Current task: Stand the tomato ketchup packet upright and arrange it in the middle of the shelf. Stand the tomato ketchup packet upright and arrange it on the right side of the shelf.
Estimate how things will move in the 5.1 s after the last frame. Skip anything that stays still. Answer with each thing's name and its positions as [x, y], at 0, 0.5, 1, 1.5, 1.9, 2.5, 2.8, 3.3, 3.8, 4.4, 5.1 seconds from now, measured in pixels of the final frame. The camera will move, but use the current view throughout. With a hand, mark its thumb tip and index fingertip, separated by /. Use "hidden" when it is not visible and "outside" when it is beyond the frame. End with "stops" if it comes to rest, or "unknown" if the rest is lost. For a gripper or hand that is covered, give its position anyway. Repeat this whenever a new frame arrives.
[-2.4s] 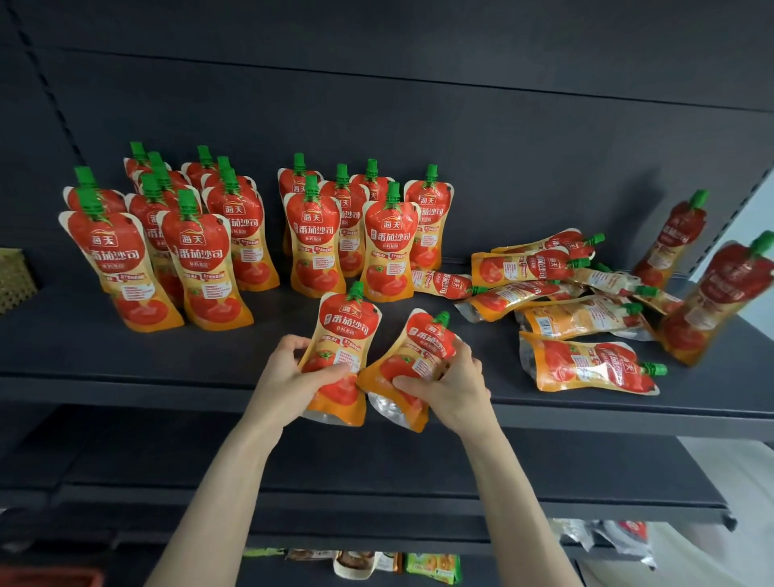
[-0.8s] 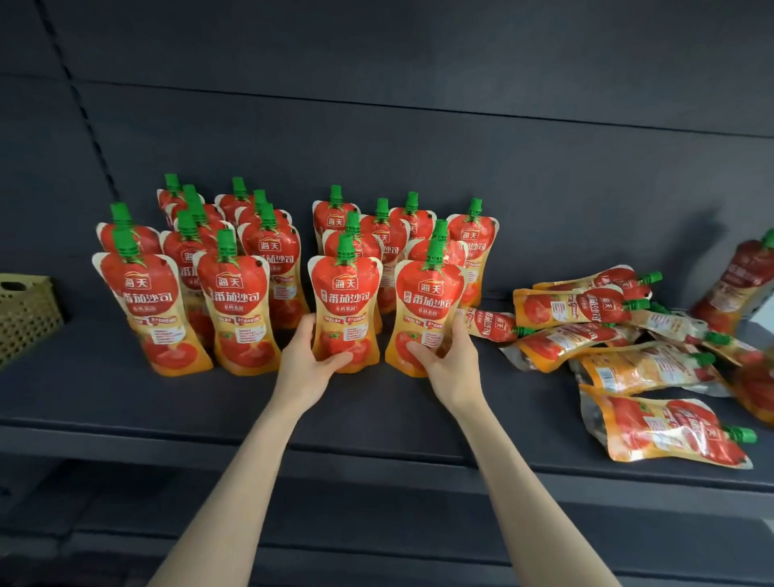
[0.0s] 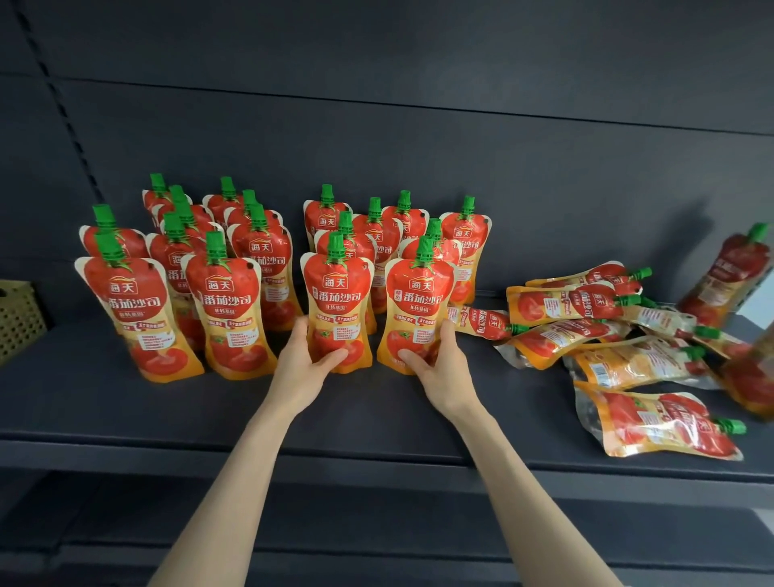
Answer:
red ketchup pouch with green cap: [562, 303] [562, 303] [567, 301] [557, 291] [533, 271] [512, 265] [512, 264] [514, 263] [520, 264] [537, 260] [537, 260]
red ketchup pouch with green cap: [587, 277] [587, 277] [587, 277] [585, 280] [584, 283] [588, 258] [582, 252] [591, 251] [601, 249] [649, 237] [649, 237]
red ketchup pouch with green cap: [559, 340] [559, 340] [559, 340] [559, 340] [559, 340] [559, 340] [559, 340] [559, 340] [559, 340] [555, 337] [584, 322]
left hand: [350, 345]/[325, 313] [394, 374]/[387, 347] [561, 306]/[551, 292] [573, 298]/[556, 276] [553, 268]/[531, 257] [523, 273]/[503, 254] [517, 275]/[501, 258] [515, 273]/[498, 256] [518, 274]/[503, 257] [545, 312]/[520, 299] [580, 322]/[560, 291]
right hand: [400, 349]/[422, 316] [477, 345]/[479, 335] [606, 301]/[603, 293] [606, 277]/[614, 256] [600, 277]/[635, 264] [559, 265]/[569, 242] [550, 261]/[558, 242] [559, 270]/[567, 251] [562, 272]/[565, 257] [576, 302]/[587, 297] [587, 302]/[592, 289]

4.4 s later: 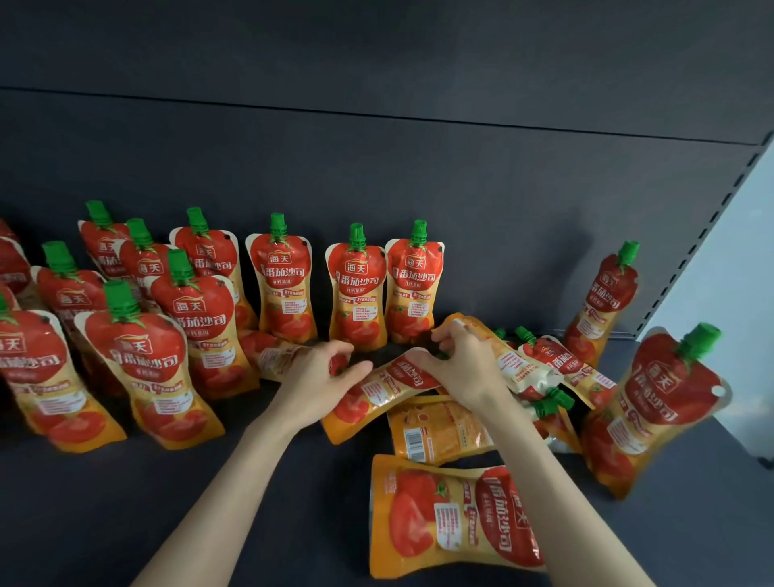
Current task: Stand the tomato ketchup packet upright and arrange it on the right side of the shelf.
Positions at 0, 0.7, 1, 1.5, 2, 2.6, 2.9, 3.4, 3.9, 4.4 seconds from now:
red ketchup pouch with green cap: [379, 391] [400, 377] [428, 360] [471, 325] [470, 326] [411, 291] [375, 309] [374, 314] [377, 314] [374, 301]
red ketchup pouch with green cap: [278, 359] [278, 359] [281, 358] [310, 370] [324, 370] [335, 320] [319, 321] [307, 320] [305, 321] [294, 310]
left hand: [369, 358]/[354, 338] [396, 376]/[384, 332] [342, 367]/[343, 343] [381, 393]/[375, 360] [379, 391]/[371, 344] [344, 292]/[321, 274] [330, 324]/[308, 293] [323, 341]/[294, 304] [317, 340]/[286, 299] [317, 374]/[288, 336]
right hand: [407, 345]/[431, 335] [404, 350]/[424, 329] [442, 323]/[458, 317] [481, 285]/[488, 275] [455, 316]/[481, 289] [402, 293]/[415, 266] [372, 318]/[382, 292] [374, 324]/[386, 295] [380, 324]/[396, 294] [416, 351]/[425, 326]

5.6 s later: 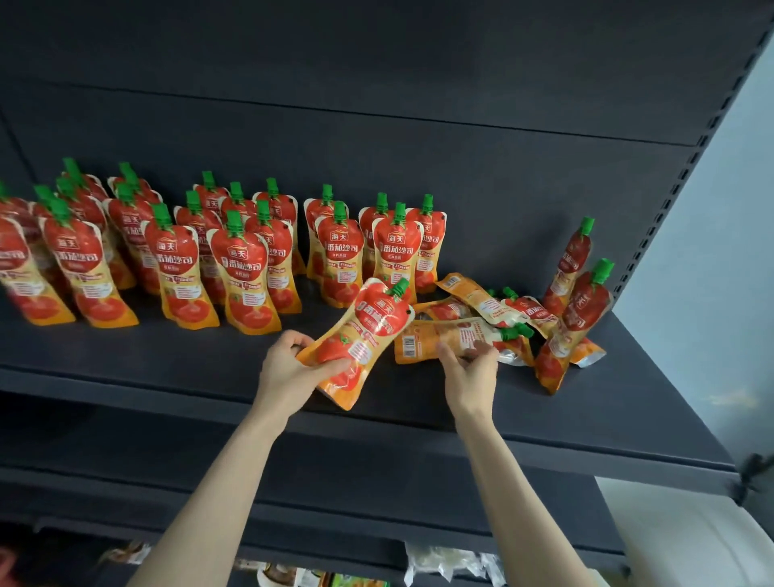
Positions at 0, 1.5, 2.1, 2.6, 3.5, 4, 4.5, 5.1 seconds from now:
red ketchup pouch with green cap: [358, 341] [318, 314] [322, 294] [326, 289] stops
red ketchup pouch with green cap: [450, 339] [357, 320] [379, 293] [381, 286] stops
red ketchup pouch with green cap: [573, 329] [573, 329] [573, 329] [573, 329] [573, 329] [573, 329] [568, 325] [509, 253]
left hand: [351, 361]/[318, 345] [312, 347]/[290, 325] [325, 320]/[314, 292] [326, 316]/[315, 290] [317, 328]/[302, 296] [433, 346]/[437, 332] [545, 335]/[537, 318] [511, 263]/[509, 262]
right hand: [440, 341]/[474, 339] [352, 315]/[377, 291] [374, 306]/[392, 288] [373, 320]/[393, 292] [390, 327]/[407, 307] [517, 342]/[515, 339] [576, 330]/[580, 324] [554, 267]/[587, 261]

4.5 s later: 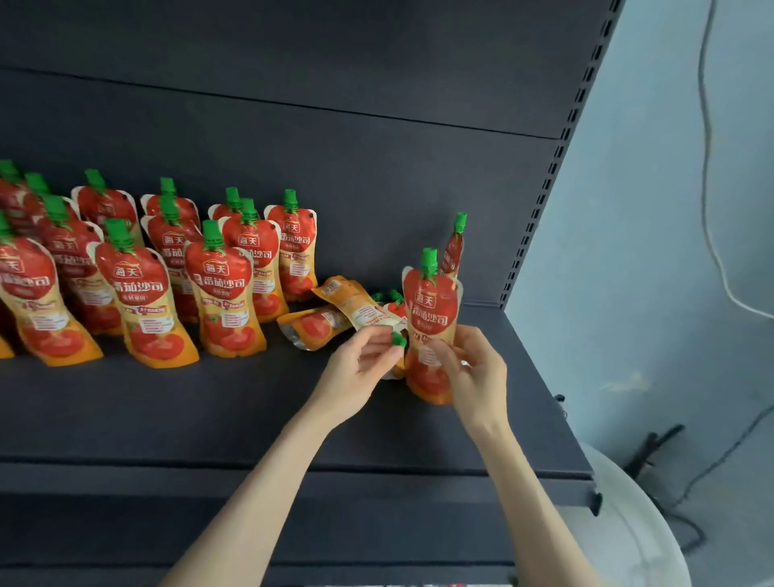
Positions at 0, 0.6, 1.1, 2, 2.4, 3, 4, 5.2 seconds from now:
red ketchup pouch with green cap: [431, 333] [377, 254] [399, 248] [364, 259] [348, 277] [292, 315] [252, 325] [251, 316]
red ketchup pouch with green cap: [452, 252] [452, 252] [455, 269] [450, 253] stops
red ketchup pouch with green cap: [429, 327] [429, 327] [429, 327] [432, 337] [448, 304] stops
red ketchup pouch with green cap: [375, 350] [375, 350] [375, 350] [375, 350] [375, 350] [375, 350] [375, 350] [379, 375]
left hand: [401, 347]/[398, 327] [375, 265]/[374, 264] [403, 259]/[397, 243] [365, 273]/[365, 259] [348, 291]/[348, 270] [291, 334]/[287, 310] [272, 362]/[226, 325] [369, 329]/[355, 341]
right hand: [433, 339]/[438, 332] [428, 267]/[466, 259] [440, 276]/[455, 261] [408, 322]/[424, 312] [432, 302]/[458, 289] [439, 324]/[451, 303] [443, 334]/[461, 317] [382, 353]/[398, 350]

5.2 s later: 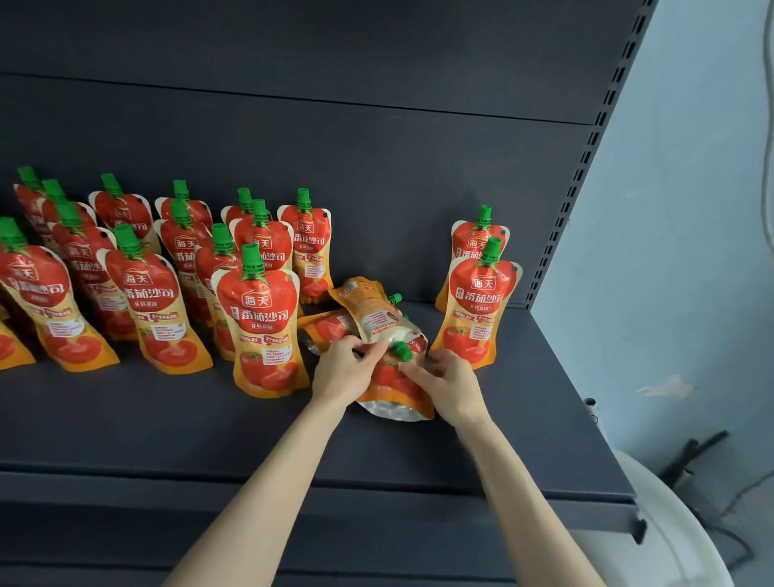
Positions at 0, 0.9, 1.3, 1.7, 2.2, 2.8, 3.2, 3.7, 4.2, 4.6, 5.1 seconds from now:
red ketchup pouch with green cap: [397, 382] [412, 379] [412, 369] [403, 380] [330, 374] [132, 357] [140, 353] [146, 353] [152, 351] [169, 344] [167, 343]
red ketchup pouch with green cap: [375, 315] [361, 332] [364, 369] [344, 395] [213, 400] outside outside [34, 356] [59, 345] [68, 341] [73, 339]
left hand: [386, 335]/[371, 346] [328, 327]/[332, 323] [338, 341]/[344, 333] [338, 400]/[319, 359] [197, 359]/[154, 306] [44, 335]/[28, 299] [29, 364]/[55, 324] [84, 377]/[85, 323] [95, 385]/[70, 351] [95, 382]/[76, 354] [99, 406]/[90, 386]
right hand: [400, 360]/[417, 356] [417, 374]/[432, 345] [424, 372]/[435, 342] [417, 382]/[421, 359] [354, 387]/[370, 363] [160, 377]/[173, 350] [158, 391]/[171, 362] [153, 395]/[177, 365] [156, 387]/[187, 362] [165, 380]/[212, 354] [231, 384]/[256, 368]

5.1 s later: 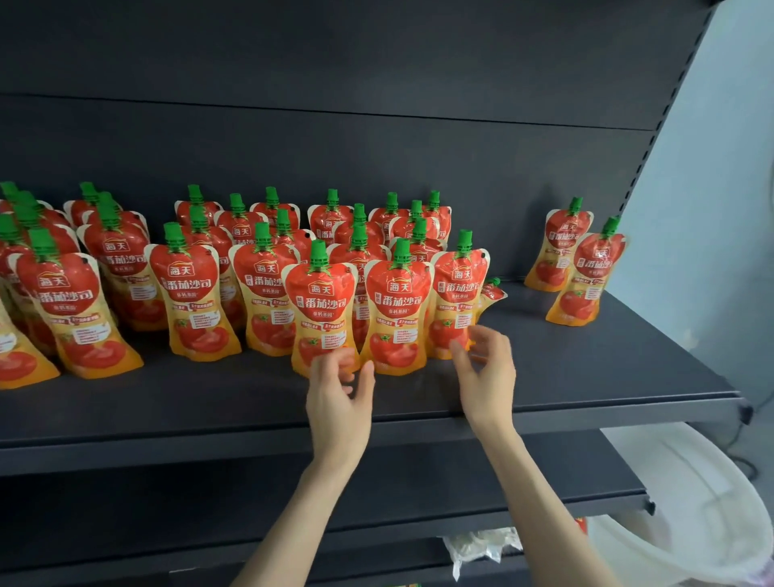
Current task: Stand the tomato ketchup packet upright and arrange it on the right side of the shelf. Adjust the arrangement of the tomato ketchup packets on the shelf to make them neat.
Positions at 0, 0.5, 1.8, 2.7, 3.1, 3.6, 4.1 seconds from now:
red ketchup pouch with green cap: [456, 300] [503, 294] [529, 283] stops
left hand: [371, 363]/[356, 350] [475, 338]/[467, 325] [490, 306]/[465, 281] [477, 310]/[456, 288] [494, 338]/[488, 321] [287, 445]/[283, 420] outside
right hand: [453, 340]/[465, 328] [505, 313]/[509, 309] [534, 299]/[544, 290] [534, 302]/[544, 284] [546, 312]/[543, 306] [370, 396]/[363, 385] [73, 430]/[73, 414]

